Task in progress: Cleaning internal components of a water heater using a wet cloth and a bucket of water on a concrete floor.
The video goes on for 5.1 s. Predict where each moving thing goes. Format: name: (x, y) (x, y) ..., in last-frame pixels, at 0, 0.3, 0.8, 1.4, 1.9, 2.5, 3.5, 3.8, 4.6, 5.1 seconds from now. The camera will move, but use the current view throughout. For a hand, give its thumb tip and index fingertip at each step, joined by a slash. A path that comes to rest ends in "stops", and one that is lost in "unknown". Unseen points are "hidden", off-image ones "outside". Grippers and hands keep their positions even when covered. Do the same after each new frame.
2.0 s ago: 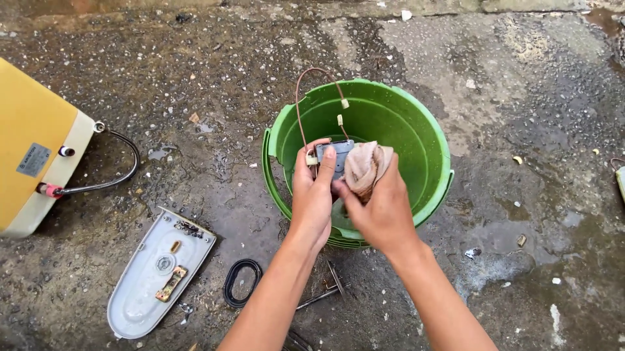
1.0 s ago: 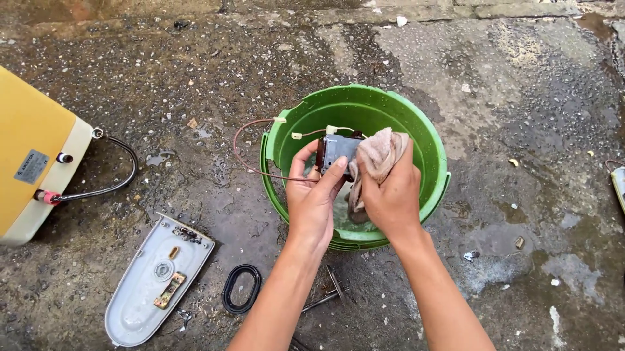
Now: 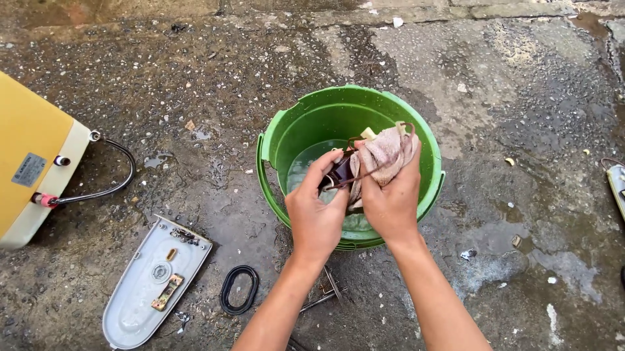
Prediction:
dark thermostat box with wires: (342, 172) (340, 165) (343, 170) (336, 174) (341, 184) (346, 176) (302, 160) (305, 177) (274, 167) (274, 169)
pale pink cloth: (384, 159) (421, 161) (401, 158) (413, 153) (400, 160) (419, 154) (341, 164) (344, 165) (295, 170) (297, 153)
left hand: (344, 185)/(339, 150) (350, 177)/(333, 146) (351, 177)/(335, 146) (343, 165)/(335, 142) (347, 171)/(341, 148) (359, 180)/(343, 152) (276, 170)/(277, 149) (286, 190)/(290, 168) (290, 176)/(283, 149) (280, 179)/(274, 152)
right hand: (363, 156)/(386, 140) (400, 153)/(422, 137) (380, 152)/(398, 140) (379, 162)/(402, 134) (370, 165)/(389, 143) (391, 154)/(414, 134) (319, 158)/(327, 133) (321, 172)/(327, 138) (296, 173)/(303, 164) (295, 163)/(304, 147)

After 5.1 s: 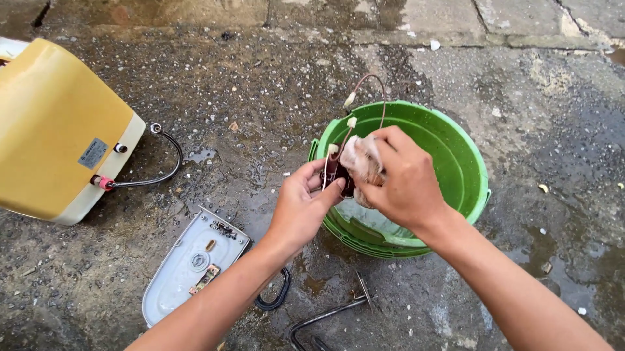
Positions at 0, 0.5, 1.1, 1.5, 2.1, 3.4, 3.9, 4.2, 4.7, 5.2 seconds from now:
dark thermostat box with wires: (337, 175) (329, 166) (343, 200) (350, 204) (281, 161) (284, 161) (337, 152) (335, 152) (338, 160) (331, 162)
pale pink cloth: (361, 162) (432, 169) (391, 183) (396, 187) (493, 125) (366, 196) (391, 186) (388, 198) (386, 202) (385, 204)
left hand: (344, 185)/(336, 160) (327, 184)/(328, 154) (337, 206)/(356, 191) (343, 206)/(355, 190) (267, 151)/(265, 147) (284, 160)/(276, 152) (358, 169)/(338, 151) (360, 172)/(337, 150) (364, 174)/(342, 154) (355, 177)/(343, 159)
right hand: (358, 171)/(368, 158) (404, 171)/(420, 148) (369, 207)/(369, 177) (377, 210)/(375, 181) (533, 119)/(532, 94) (368, 202)/(371, 199) (392, 162)/(391, 159) (386, 179)/(386, 170) (381, 190)/(380, 187) (382, 186)/(382, 186)

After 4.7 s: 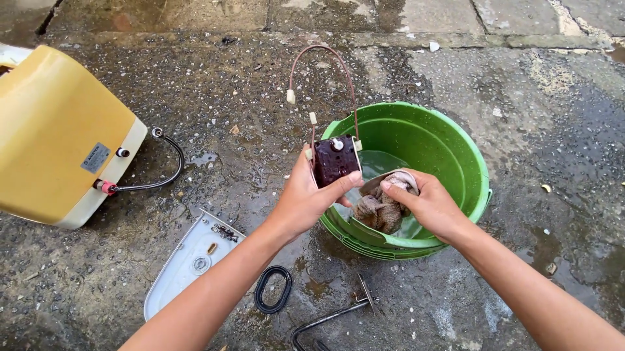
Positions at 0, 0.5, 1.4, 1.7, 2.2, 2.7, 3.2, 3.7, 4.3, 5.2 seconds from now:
dark thermostat box with wires: (335, 161) (328, 163) (343, 165) (335, 164) (340, 177) (353, 154) (348, 186) (349, 194) (355, 153) hidden
pale pink cloth: (384, 203) (384, 204) (366, 164) (354, 169) (361, 167) (369, 173) (363, 193) (366, 202) (384, 197) (405, 206)
left hand: (360, 175)/(339, 155) (352, 177)/(340, 160) (334, 143)/(353, 141) (323, 140)/(339, 138) (321, 149)/(342, 142) (328, 139)/(351, 139) (338, 156)/(354, 158) (348, 160)/(354, 167) (344, 121)/(339, 125) (355, 194)/(361, 193)
right hand: (379, 190)/(378, 188) (380, 187)/(380, 187) (360, 189)/(351, 165) (345, 201)/(357, 189) (347, 209)/(344, 170) (354, 214)/(351, 171) (353, 226)/(369, 197) (360, 221)/(368, 208) (393, 181)/(381, 182) (419, 193)/(430, 220)

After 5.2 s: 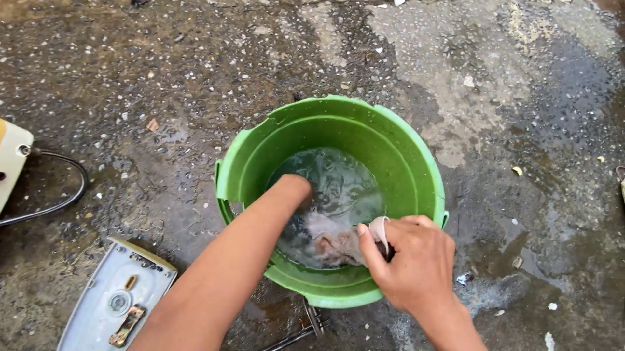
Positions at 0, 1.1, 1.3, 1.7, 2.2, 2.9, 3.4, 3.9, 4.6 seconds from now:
dark thermostat box with wires: hidden (171, 241) (134, 287) (123, 324) (128, 329) (85, 348) (92, 343) (93, 347) outside
pale pink cloth: (347, 243) (344, 253) (361, 235) (292, 266) (160, 325) (189, 303) (182, 304) (181, 309) (172, 312)
left hand: (310, 193)/(318, 190) (165, 245)/(167, 222) (134, 291)/(121, 266) (107, 326)/(101, 312) (132, 341)/(107, 321) outside/(67, 350) outside/(80, 339) outside/(71, 345) outside
right hand: (362, 227)/(377, 258) (365, 238)/(390, 253) (375, 233)/(401, 243) unknown

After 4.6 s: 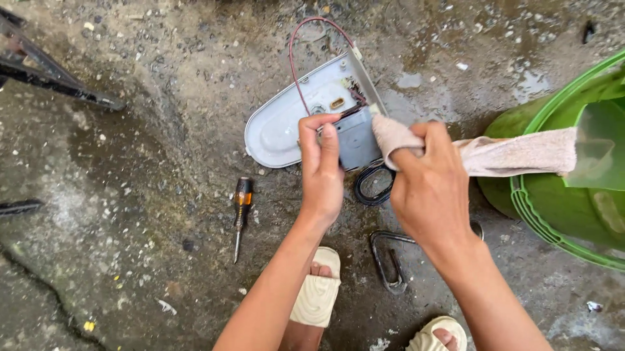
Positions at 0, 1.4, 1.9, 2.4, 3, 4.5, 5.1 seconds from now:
dark thermostat box with wires: (356, 138) (369, 141) (368, 141) (373, 140) (522, 136) (427, 139) (425, 141)
pale pink cloth: (474, 156) (466, 153) (477, 155) outside (578, 164) outside outside
black oval rubber gasket: (374, 183) (374, 183) (374, 183) (374, 183) (374, 183) (374, 183) outside
left hand: (330, 131)/(337, 125) (368, 136)/(363, 125) (367, 131)/(363, 121) (368, 135)/(363, 113) (508, 146)/(535, 115) (394, 164)/(412, 152) outside
right hand: (411, 162)/(395, 167) (414, 156)/(400, 142) (424, 154)/(411, 172) outside (581, 173)/(575, 158) outside outside

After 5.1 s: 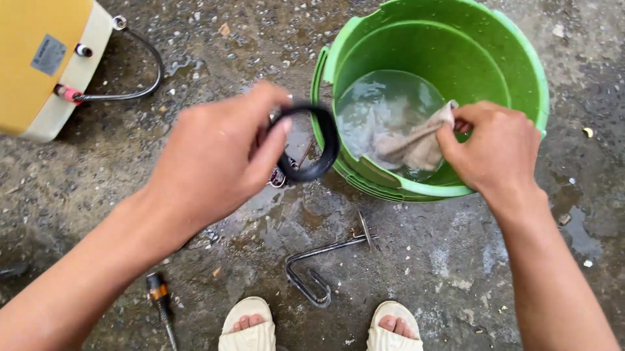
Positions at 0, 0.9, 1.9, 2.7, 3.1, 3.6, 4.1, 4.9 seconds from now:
pale pink cloth: (422, 142) (441, 140) (381, 153) stops
black oval rubber gasket: (305, 142) (386, 118) (229, 192) stops
bent metal heating element: (322, 251) (322, 251) (312, 248) (321, 172) (309, 159) (281, 121) (317, 107) (360, 179)
left hand: (289, 131)/(285, 121) (372, 104)/(381, 103) (288, 251)/(283, 241) (300, 238)/(290, 185) (266, 176)/(277, 179) (272, 174)/(261, 161) (299, 176)/(268, 106) (276, 209)/(269, 189)
right hand: (443, 123)/(446, 128) (448, 131)/(449, 136) (345, 246)/(345, 246) (351, 207)/(354, 199) (351, 192)/(357, 190) (314, 163)/(344, 156) (330, 151)/(354, 156) (348, 202)/(357, 213)

